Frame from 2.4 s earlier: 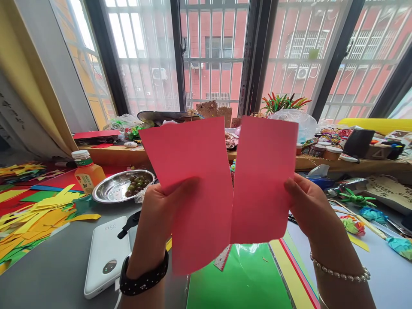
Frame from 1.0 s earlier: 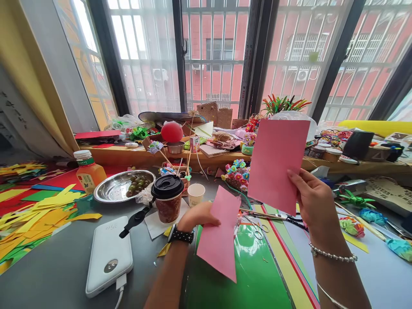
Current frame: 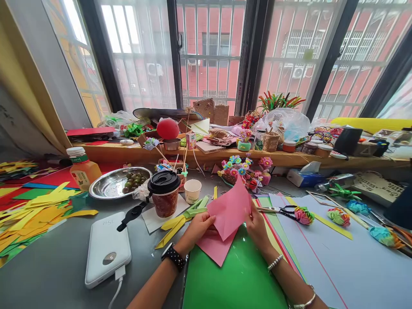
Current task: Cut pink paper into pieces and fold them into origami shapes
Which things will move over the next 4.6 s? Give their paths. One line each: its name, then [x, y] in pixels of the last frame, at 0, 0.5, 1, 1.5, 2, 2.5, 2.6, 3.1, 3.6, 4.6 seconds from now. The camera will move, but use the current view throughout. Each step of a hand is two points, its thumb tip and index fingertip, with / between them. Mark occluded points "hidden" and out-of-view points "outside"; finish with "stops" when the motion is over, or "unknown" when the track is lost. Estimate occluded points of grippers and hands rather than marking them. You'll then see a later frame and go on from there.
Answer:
pink paper sheet: [230, 209] [222, 209] [230, 220] stops
left hand: [221, 217]/[222, 220] [216, 209]/[221, 212] [223, 218]/[224, 223] [222, 220]/[225, 222] [220, 215]/[222, 219] [220, 216]/[221, 221] [220, 216]/[221, 222] [220, 215]/[220, 222] [219, 215]/[218, 218] [217, 213]/[219, 214]
right hand: [245, 210]/[243, 196] [239, 218]/[228, 203] [242, 207]/[233, 205] [236, 214]/[232, 210] [236, 215]/[233, 211] [236, 215]/[233, 212] [236, 215]/[233, 212] [237, 214]/[234, 213] [238, 213]/[239, 217] [238, 214]/[238, 217]

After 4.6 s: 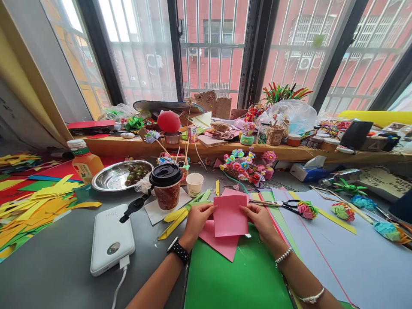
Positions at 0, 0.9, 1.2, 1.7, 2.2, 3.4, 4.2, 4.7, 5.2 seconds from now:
pink paper sheet: [230, 215] [232, 210] [227, 239] [227, 238] [227, 250] [235, 248] [234, 239] [238, 239] [233, 244]
left hand: [220, 206]/[221, 207] [222, 210]/[221, 213] [224, 214]/[227, 212] [223, 215]/[225, 217] [225, 221]/[226, 226] [227, 219]/[228, 223] [223, 213]/[223, 219] [221, 211]/[221, 217] [225, 217]/[227, 222]
right hand: [241, 207]/[240, 210] [244, 204]/[242, 205] [233, 217]/[232, 221] [236, 212]/[233, 217] [232, 218]/[232, 225] [233, 219]/[231, 224] [243, 208]/[241, 210] [239, 213]/[237, 219] [238, 217]/[234, 222]

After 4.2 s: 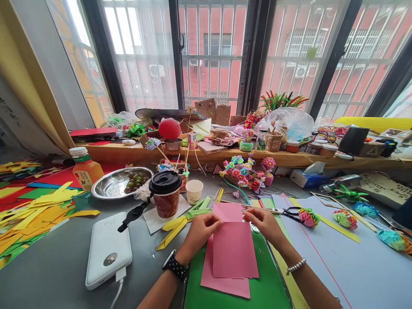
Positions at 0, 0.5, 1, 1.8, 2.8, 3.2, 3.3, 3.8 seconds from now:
pink paper sheet: [234, 249] [239, 249] [234, 255] [239, 247] [237, 254] [232, 258] [231, 253] [235, 259]
left hand: [223, 222]/[223, 228] [220, 220]/[221, 226] [225, 225]/[227, 231] [216, 215]/[218, 218] [223, 223]/[226, 230] [225, 225]/[227, 231] [224, 224]/[226, 232] [226, 227]/[229, 239]
right hand: [243, 216]/[241, 218] [239, 222]/[237, 227] [238, 225]/[234, 231] [242, 222]/[240, 228] [237, 225]/[235, 232] [235, 227]/[233, 233] [238, 224]/[235, 229] [232, 228]/[231, 233]

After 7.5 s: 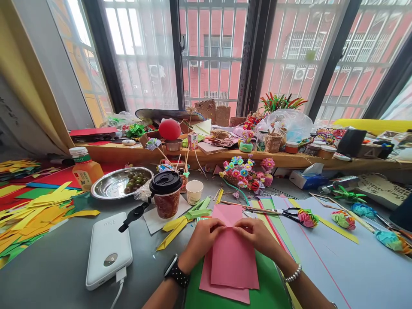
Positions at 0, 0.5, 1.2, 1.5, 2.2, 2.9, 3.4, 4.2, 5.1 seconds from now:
pink paper sheet: [234, 257] [234, 257] [236, 255] [234, 250] [239, 215] [225, 216] [232, 217] [228, 209] [236, 206]
left hand: [224, 226]/[229, 227] [223, 227]/[228, 231] [222, 224]/[225, 228] [220, 222]/[224, 227] [225, 221]/[227, 225] [227, 225]/[233, 222] [227, 222]/[232, 223] [210, 207]/[205, 191] [223, 211]/[226, 205]
right hand: [236, 227]/[232, 234] [240, 221]/[236, 224] [239, 226]/[234, 231] [247, 215]/[245, 220] [252, 207]/[247, 207] [229, 230]/[228, 208] [229, 233]/[223, 223] [246, 214]/[242, 209] [242, 200]/[236, 194]

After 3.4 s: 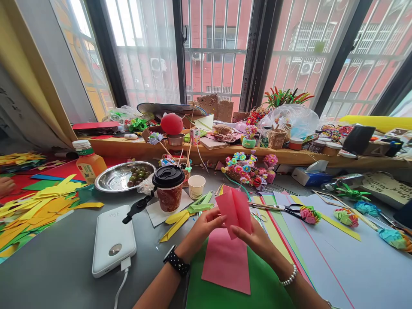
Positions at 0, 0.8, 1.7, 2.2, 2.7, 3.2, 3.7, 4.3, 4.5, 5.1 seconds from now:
pink paper sheet: [234, 211] [231, 203] [240, 200] [252, 198] [254, 201] stops
left hand: [230, 216]/[235, 217] [213, 201]/[207, 185] [227, 205]/[230, 199] [237, 188]/[238, 192] [241, 197]/[245, 197] [246, 197]/[246, 200] [247, 198]/[246, 204] [247, 199]/[247, 207] stops
right hand: [232, 227]/[226, 217] [249, 209]/[245, 203] [246, 195]/[239, 189] [258, 193]/[250, 188] [259, 197]/[250, 197] stops

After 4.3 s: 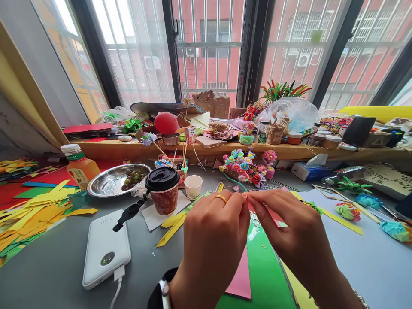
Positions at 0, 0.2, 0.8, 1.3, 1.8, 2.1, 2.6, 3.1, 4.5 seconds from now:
pink paper sheet: [250, 206] [251, 206] [250, 206] [250, 207] [250, 208] [250, 210] [236, 273] [234, 272] [239, 270]
left hand: [240, 203]/[241, 212] [240, 203]/[242, 211] [240, 203]/[241, 214] [240, 202]/[241, 212] [240, 204]/[241, 214] [239, 205]/[240, 211] [252, 236]/[253, 242] [255, 235]/[256, 243] [256, 233]/[252, 237]
right hand: [255, 205]/[245, 201] [255, 204]/[245, 201] [256, 203]/[245, 202] [254, 204]/[244, 203] [254, 204]/[244, 203] [255, 207]/[245, 207] [261, 236]/[261, 243] [262, 238]/[263, 247] [261, 234]/[265, 241]

